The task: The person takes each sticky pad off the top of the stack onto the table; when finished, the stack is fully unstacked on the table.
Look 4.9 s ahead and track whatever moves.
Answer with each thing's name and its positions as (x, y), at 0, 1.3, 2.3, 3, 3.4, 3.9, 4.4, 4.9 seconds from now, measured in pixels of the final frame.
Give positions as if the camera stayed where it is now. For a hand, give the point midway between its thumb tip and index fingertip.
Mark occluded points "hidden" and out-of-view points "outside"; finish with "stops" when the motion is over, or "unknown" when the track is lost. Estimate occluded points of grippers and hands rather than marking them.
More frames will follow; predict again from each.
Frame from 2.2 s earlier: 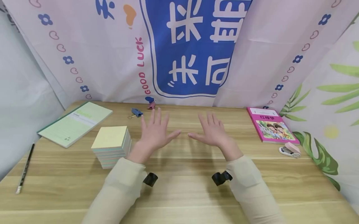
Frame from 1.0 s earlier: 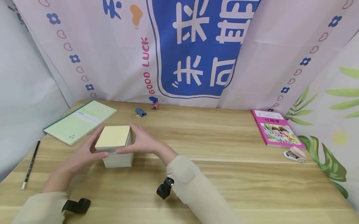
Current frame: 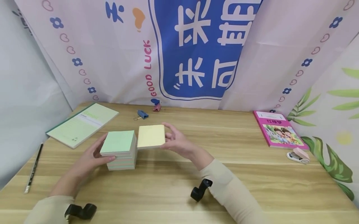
yellow sticky pad: (151, 136) (147, 129) stops
green sticky pad: (118, 141) (118, 141) (119, 142) (163, 130) (172, 127) (167, 128) stops
right hand: (156, 134) (158, 126) (125, 140) (169, 130) (177, 127) (173, 127) (174, 127) (131, 140)

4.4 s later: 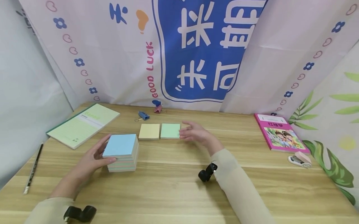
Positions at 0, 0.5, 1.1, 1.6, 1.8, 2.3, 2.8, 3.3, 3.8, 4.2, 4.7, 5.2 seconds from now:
blue sticky pad: (120, 144) (120, 144) (124, 144) (156, 141) (174, 134) (194, 129) (192, 130) stops
blue sticky pad: hidden hidden hidden (121, 147) (121, 147) (121, 147) (121, 147) (121, 147) (121, 147) (121, 147) (121, 147) (138, 148)
right hand: (175, 128) (133, 141) (130, 142) (161, 138) (180, 135) (198, 129) (195, 129) (198, 130) (181, 132) (137, 143) (127, 145) (144, 145)

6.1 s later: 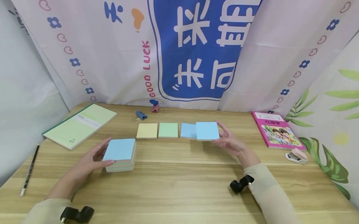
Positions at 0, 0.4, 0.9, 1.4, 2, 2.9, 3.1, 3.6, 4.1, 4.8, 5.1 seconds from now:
blue sticky pad: (119, 149) (119, 149) (119, 149) (119, 149) (119, 149) (120, 150) (119, 149) (133, 148) (185, 134) (234, 129) (232, 130)
right hand: (212, 131) (218, 129) (213, 129) (216, 126) (151, 138) (126, 147) (126, 148) (138, 145) (189, 133) (238, 130) (235, 131)

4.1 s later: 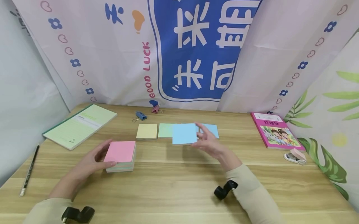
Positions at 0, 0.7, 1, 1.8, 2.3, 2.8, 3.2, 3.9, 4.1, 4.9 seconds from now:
blue sticky pad: (185, 134) (233, 129) (231, 130) stops
pink sticky pad: (120, 151) (120, 151) (120, 151) (120, 151) (120, 151) (120, 151) (119, 151) (141, 150) (161, 148) (242, 145)
right hand: (189, 134) (237, 130) (234, 131) (238, 127) (200, 126) (145, 142) (126, 150) (147, 149) (166, 146) (246, 144)

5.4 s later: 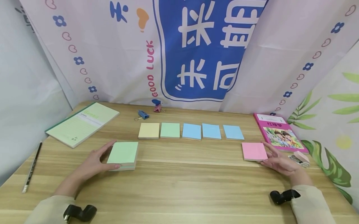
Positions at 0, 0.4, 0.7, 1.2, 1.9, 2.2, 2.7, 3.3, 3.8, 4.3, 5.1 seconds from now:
green sticky pad: (123, 152) (123, 152) (123, 152) (123, 152) (123, 152) (123, 152) (133, 152) (189, 148) (224, 148) (229, 149) (229, 150)
right hand: (259, 150) (262, 150) (253, 138) (187, 135) (131, 150) (126, 152) (138, 150) (194, 147) (229, 148) (234, 150) (237, 141)

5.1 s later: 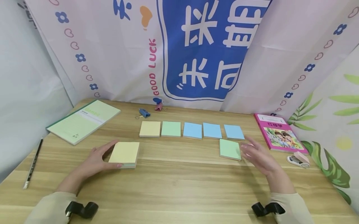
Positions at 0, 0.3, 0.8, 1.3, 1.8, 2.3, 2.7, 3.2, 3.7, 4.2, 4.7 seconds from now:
yellow sticky pad: (124, 152) (124, 152) (124, 152) (124, 152) (127, 152) (153, 149) (186, 147) (202, 148) stops
right hand: (238, 141) (221, 134) (163, 138) (133, 148) (131, 153) (157, 148) (189, 146) (205, 147) (209, 146) (197, 136) (147, 144)

